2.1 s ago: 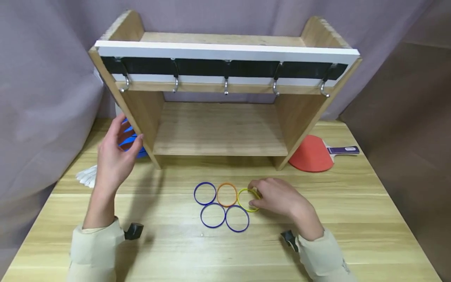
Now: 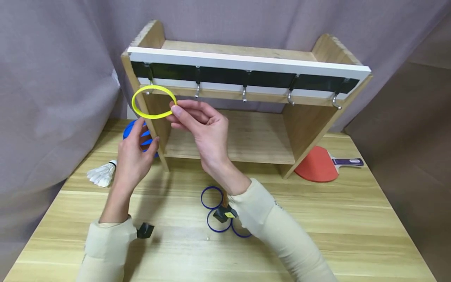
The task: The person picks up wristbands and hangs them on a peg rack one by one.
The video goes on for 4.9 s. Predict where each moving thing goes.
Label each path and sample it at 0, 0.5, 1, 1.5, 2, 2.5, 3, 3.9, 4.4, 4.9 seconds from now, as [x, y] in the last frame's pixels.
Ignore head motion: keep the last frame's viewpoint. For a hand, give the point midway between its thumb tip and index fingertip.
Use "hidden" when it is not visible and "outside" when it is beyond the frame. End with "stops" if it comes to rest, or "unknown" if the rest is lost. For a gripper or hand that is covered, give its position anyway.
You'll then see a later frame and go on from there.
blue wristband: [242, 227] [242, 227] [242, 227] [243, 224] [249, 218] [247, 209] [196, 153] [201, 108] [192, 109] [192, 109]
right hand: [186, 107] [212, 121] [256, 186] [257, 212] [259, 206] [255, 200] [227, 149] [228, 113] [239, 119] [247, 175]

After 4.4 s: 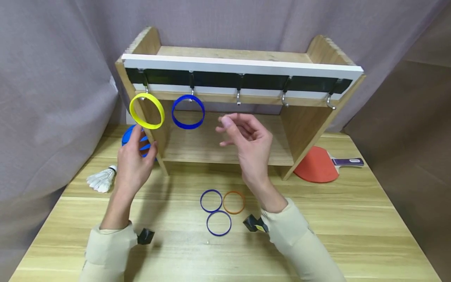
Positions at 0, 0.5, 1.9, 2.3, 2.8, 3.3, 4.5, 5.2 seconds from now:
orange wristband: [233, 202] [233, 202] [241, 196] [234, 185] [239, 169] [239, 118] [240, 114] [238, 115]
right hand: [234, 121] [245, 177] [253, 190] [250, 182] [259, 160] [266, 113] [271, 118] [244, 188]

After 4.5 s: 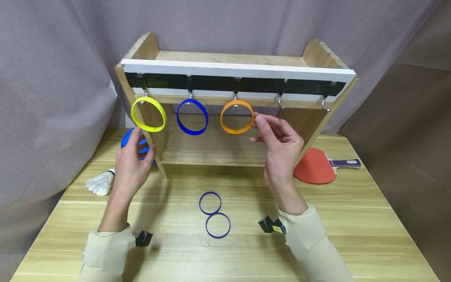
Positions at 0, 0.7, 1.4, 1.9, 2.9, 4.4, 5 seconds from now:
blue wristband: [218, 225] [218, 225] [218, 225] [226, 222] [282, 121] [279, 120] [279, 120]
right hand: [268, 120] [242, 189] [234, 213] [243, 210] [313, 123] [229, 193] [222, 203]

